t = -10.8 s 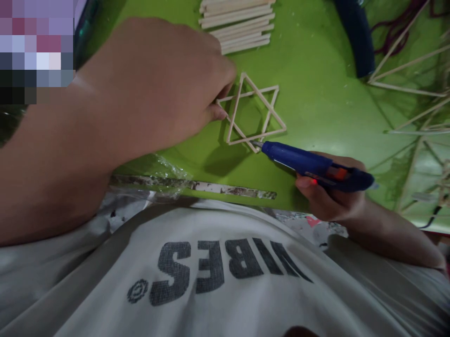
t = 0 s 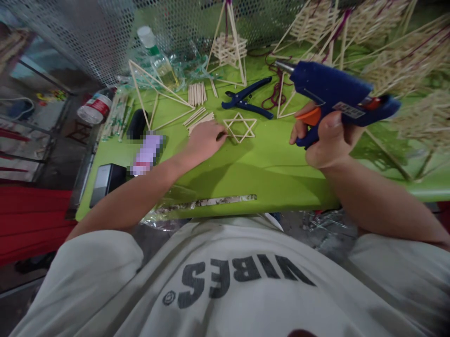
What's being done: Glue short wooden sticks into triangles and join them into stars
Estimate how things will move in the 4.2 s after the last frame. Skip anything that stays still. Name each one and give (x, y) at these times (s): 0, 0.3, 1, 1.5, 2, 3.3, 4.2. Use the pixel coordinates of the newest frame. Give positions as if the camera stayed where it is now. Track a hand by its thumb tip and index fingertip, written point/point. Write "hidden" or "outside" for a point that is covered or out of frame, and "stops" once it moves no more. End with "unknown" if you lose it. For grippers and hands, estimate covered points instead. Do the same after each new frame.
blue hot glue gun: (334, 94) (350, 83) (344, 73) (325, 77) (323, 126) (303, 135) (303, 135)
left hand: (226, 134)/(227, 136) (198, 137)/(200, 138) (200, 143)/(199, 148) (192, 147)/(191, 152) (191, 149)/(188, 154) (184, 144)/(189, 145) (190, 149)/(193, 152)
right hand: (329, 116)/(303, 114) (345, 116)/(311, 113) (344, 101)/(331, 94) (320, 90)/(324, 94) (317, 132)/(326, 130) (216, 162)/(219, 165) (220, 161)/(220, 166)

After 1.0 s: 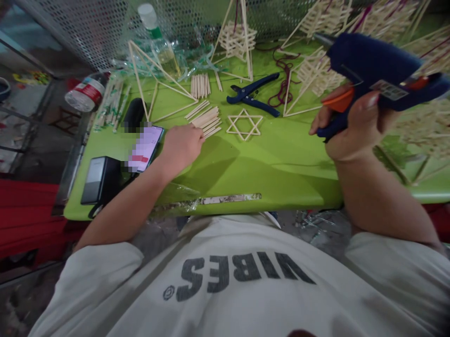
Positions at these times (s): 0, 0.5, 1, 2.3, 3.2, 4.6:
blue hot glue gun: (371, 70) (345, 75) (329, 127) (311, 135) stops
left hand: (202, 139)/(201, 143) (194, 142)/(192, 147) (193, 144)/(189, 149) (186, 138)/(191, 140) (192, 144)/(195, 147) (198, 150)/(200, 153)
right hand: (369, 100)/(348, 93) (339, 88)/(337, 93) (322, 133)/(330, 130) (219, 158)/(221, 162) (223, 157)/(222, 163) unknown

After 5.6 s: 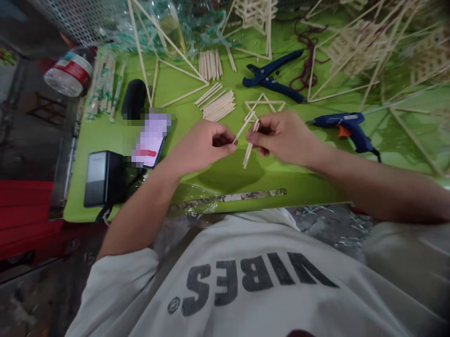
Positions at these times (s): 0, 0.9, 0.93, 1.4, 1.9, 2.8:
short wooden stick: (243, 128) (234, 141) (234, 140) (230, 150) (231, 149) (233, 146)
short wooden stick: (252, 145) (260, 158) (259, 157) (236, 165) (246, 167) (244, 165)
left hand: (237, 150)/(234, 148) (225, 154)/(229, 153) (225, 154)/(229, 153) (220, 151)/(225, 151) (224, 171)/(225, 170) (221, 168)/(221, 174)
right hand: (236, 135)/(254, 145) (251, 147)/(253, 154) (250, 146)/(253, 154) (237, 166)/(240, 167) unknown

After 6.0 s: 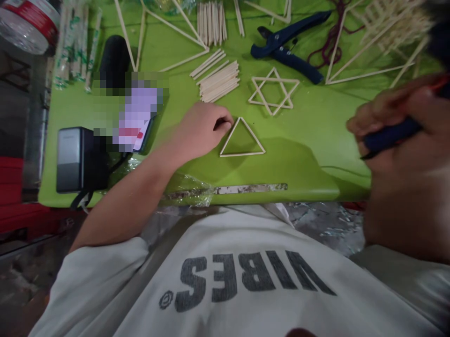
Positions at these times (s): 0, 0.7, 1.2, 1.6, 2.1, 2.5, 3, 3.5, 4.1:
blue hot glue gun: hidden (309, 108) (303, 111) (309, 111) (291, 123) (287, 123) (286, 124) (400, 45) (408, 38)
left hand: (230, 125)/(232, 131) (227, 160)/(224, 131) (230, 153)/(226, 133) (229, 154)/(226, 135) (222, 156)/(224, 153) (222, 158)/(224, 154) (223, 156)/(225, 154) (220, 160)/(224, 146) (219, 153)/(218, 144)

